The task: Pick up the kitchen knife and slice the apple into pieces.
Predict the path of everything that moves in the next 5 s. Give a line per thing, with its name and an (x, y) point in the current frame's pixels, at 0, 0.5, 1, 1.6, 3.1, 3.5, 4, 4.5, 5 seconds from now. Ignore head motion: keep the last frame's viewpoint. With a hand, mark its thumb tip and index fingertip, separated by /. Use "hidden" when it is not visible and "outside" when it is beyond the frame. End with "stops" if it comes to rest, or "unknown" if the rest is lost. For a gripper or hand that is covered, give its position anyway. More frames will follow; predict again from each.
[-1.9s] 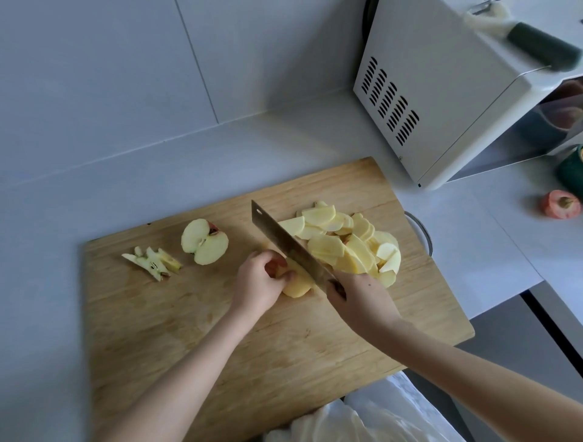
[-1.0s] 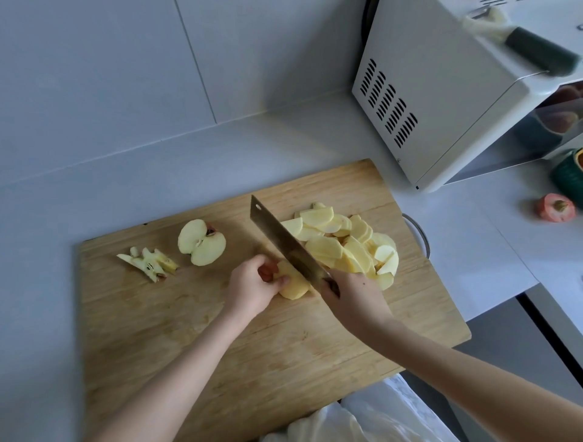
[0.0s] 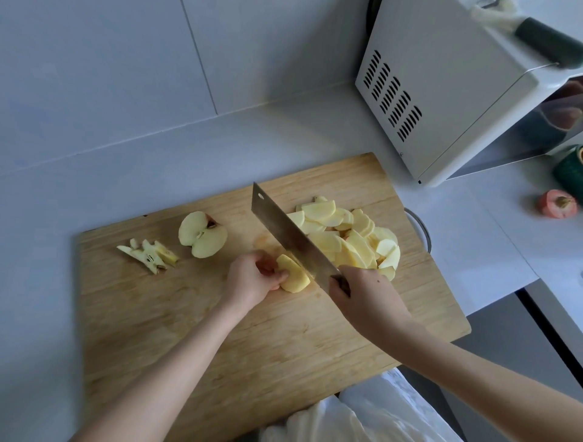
cleaver with wooden handle: (302, 246) (289, 251) (299, 250) (300, 245) (293, 253) (295, 246) (291, 257) (297, 244) (287, 255)
right hand: (333, 276)/(348, 297) (319, 277)/(328, 295) (331, 279)/(343, 300) (326, 273)/(337, 293) (324, 280)/(336, 302) (320, 275)/(328, 294) (320, 284)/(332, 306) (320, 275)/(331, 294) (311, 280)/(323, 302)

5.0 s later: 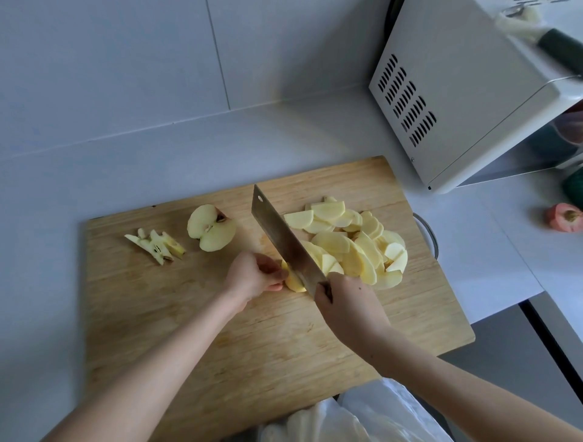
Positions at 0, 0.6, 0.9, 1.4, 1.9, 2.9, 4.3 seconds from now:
cleaver with wooden handle: (296, 253) (298, 250) (295, 253) (295, 246) (296, 251) (296, 248) (405, 246)
pile of apple slices: (352, 242) (352, 242) (352, 242) (352, 242) (352, 242) (352, 242) (357, 267)
left hand: (287, 273)/(281, 273) (286, 275)/(280, 275) (286, 273)/(281, 273) (286, 274)/(281, 276) (287, 274)/(281, 276) (293, 278)/(282, 276) (327, 224)/(330, 210)
right hand: (319, 279)/(331, 302) (325, 283)/(337, 306) (320, 283)/(333, 306) (318, 282)/(332, 303) (319, 285)/(332, 306) (312, 279)/(321, 302) (467, 261)/(448, 252)

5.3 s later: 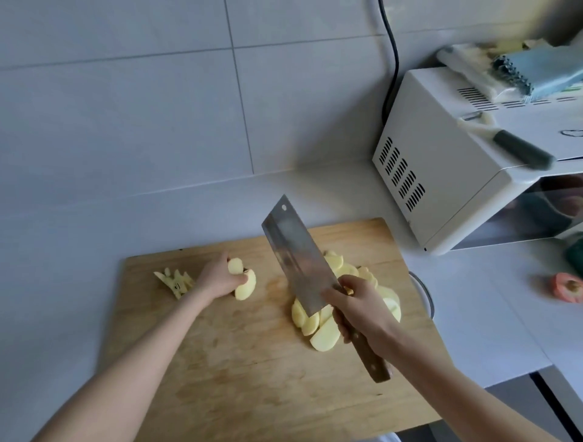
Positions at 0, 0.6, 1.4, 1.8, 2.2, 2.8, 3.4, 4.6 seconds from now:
cleaver with wooden handle: (309, 272) (320, 251) (331, 245) (326, 242) (328, 242) (325, 249) (298, 260) (286, 267)
peeled apple half: (240, 278) (273, 259) (283, 251) (286, 249) (289, 250) (285, 249) (277, 258) (279, 247)
left hand: (247, 278)/(235, 264) (283, 248)/(286, 243) (297, 240)/(298, 236) (304, 239)/(301, 234) (305, 239)/(304, 236) (292, 244)/(309, 238) (277, 257)/(293, 237) (294, 240)/(287, 224)
right hand: (324, 294)/(330, 300) (334, 272)/(336, 289) (340, 271)/(337, 288) (336, 269)/(336, 287) (335, 269)/(334, 286) (336, 270)/(337, 288) (333, 295)/(345, 310) (327, 297)/(336, 304)

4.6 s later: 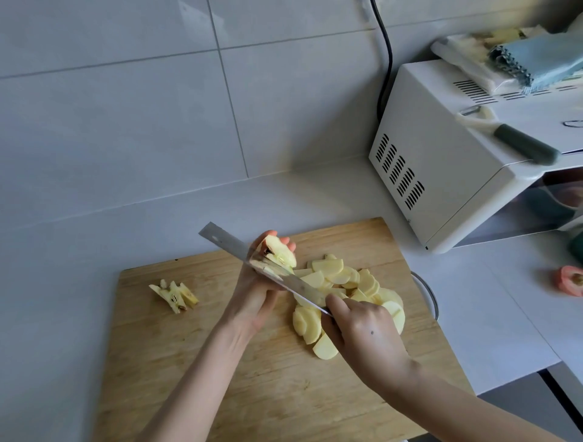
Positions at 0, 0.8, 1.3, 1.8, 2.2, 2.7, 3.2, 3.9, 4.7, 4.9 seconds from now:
cleaver with wooden handle: (284, 278) (281, 271) (278, 267) (308, 243) (322, 255) (327, 252) (327, 249) (324, 250) (322, 248) (317, 247)
peeled apple half: (276, 258) (282, 257) (281, 256) (266, 258) (274, 261) (277, 259) (285, 265) (282, 264) (278, 266) (272, 271)
left hand: (291, 249)/(283, 232) (299, 252)/(290, 233) (290, 245)/(286, 230) (271, 282)/(271, 243) (285, 244)/(290, 239) (289, 245)/(293, 239) (299, 250)/(308, 245) (302, 255)/(308, 247) (286, 246)/(299, 242) (280, 248)/(296, 250)
right hand: (328, 307)/(338, 315) (324, 310)/(336, 317) (326, 314)/(335, 313) (333, 284)/(343, 302) (335, 284)/(338, 298) (336, 279)/(338, 294) (336, 277)/(337, 292) (333, 281)/(336, 297) (331, 268)/(334, 287) (326, 268)/(330, 285)

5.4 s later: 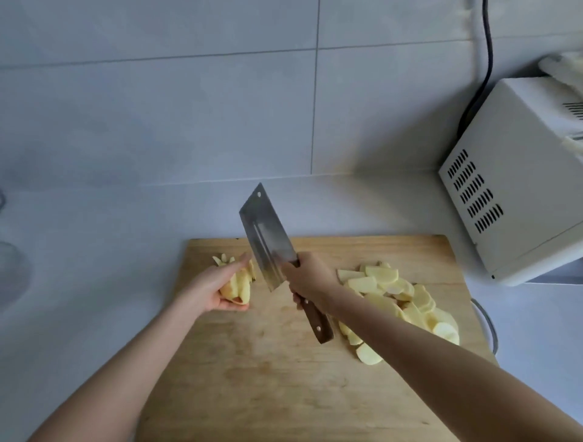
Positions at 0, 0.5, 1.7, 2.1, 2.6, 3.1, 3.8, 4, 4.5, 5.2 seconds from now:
cleaver with wooden handle: (273, 250) (314, 251) (363, 254) (368, 251) (358, 255) (288, 240) (298, 246) (305, 251) (323, 254) (331, 250)
peeled apple half: (236, 285) (255, 284) (326, 288) (331, 285) (323, 282) (246, 289) (244, 269) (257, 268) (278, 266) (285, 261)
wedge of apple core: (251, 269) hidden (263, 272) stops
left hand: (256, 254)/(250, 275) (252, 299)/(266, 267) (336, 262)/(347, 274) (340, 259)/(357, 263) (337, 248)/(354, 260) (235, 245)/(261, 274) (240, 241)/(255, 258) (269, 258)/(272, 254) (286, 255)/(291, 250) (305, 274)/(302, 257)
right hand: (287, 264)/(283, 276) (325, 271)/(326, 286) (377, 283)/(379, 300) (383, 277)/(387, 296) (368, 271)/(371, 286) (302, 260)/(297, 267) (313, 264)/(310, 273) (315, 271)/(314, 284) (331, 276)/(331, 290) (337, 274)/(337, 288)

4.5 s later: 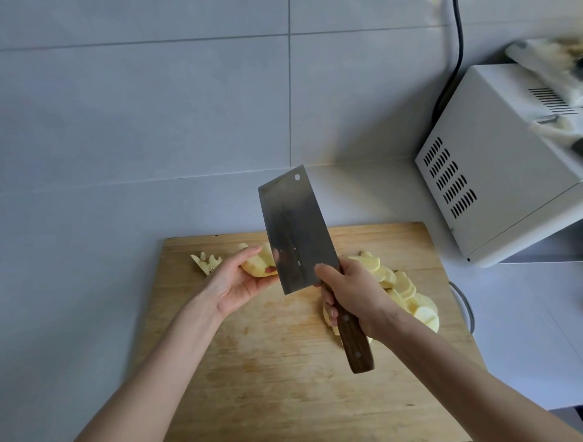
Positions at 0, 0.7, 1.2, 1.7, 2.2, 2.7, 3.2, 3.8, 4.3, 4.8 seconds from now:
cleaver with wooden handle: (304, 246) (312, 242) (298, 249) (273, 231) (310, 280) (364, 293) (360, 288) (350, 278) (334, 275) (334, 271)
peeled apple half: (259, 261) (266, 256) (253, 253) (217, 268) (245, 279) (307, 288) (317, 303) (327, 300) stops
pile of apple slices: (387, 290) (387, 290) (387, 290) (387, 290) (376, 291) (400, 302) (404, 303) (392, 298) stops
left hand: (267, 249)/(272, 244) (287, 268)/(283, 251) (276, 267)/(283, 249) (235, 248)/(220, 254) (253, 279)/(259, 261) (318, 309)/(307, 271) (325, 323)/(314, 278) (341, 313)/(321, 283) (324, 313)/(330, 295) (322, 314)/(329, 299)
right hand: (313, 268)/(314, 282) (320, 266)/(320, 280) (308, 265)/(307, 278) (282, 255)/(278, 262) (325, 306)/(321, 315) (376, 320)/(378, 335) (376, 319)/(384, 339) (370, 309)/(379, 329) (365, 311)/(369, 323) (359, 306)/(366, 320)

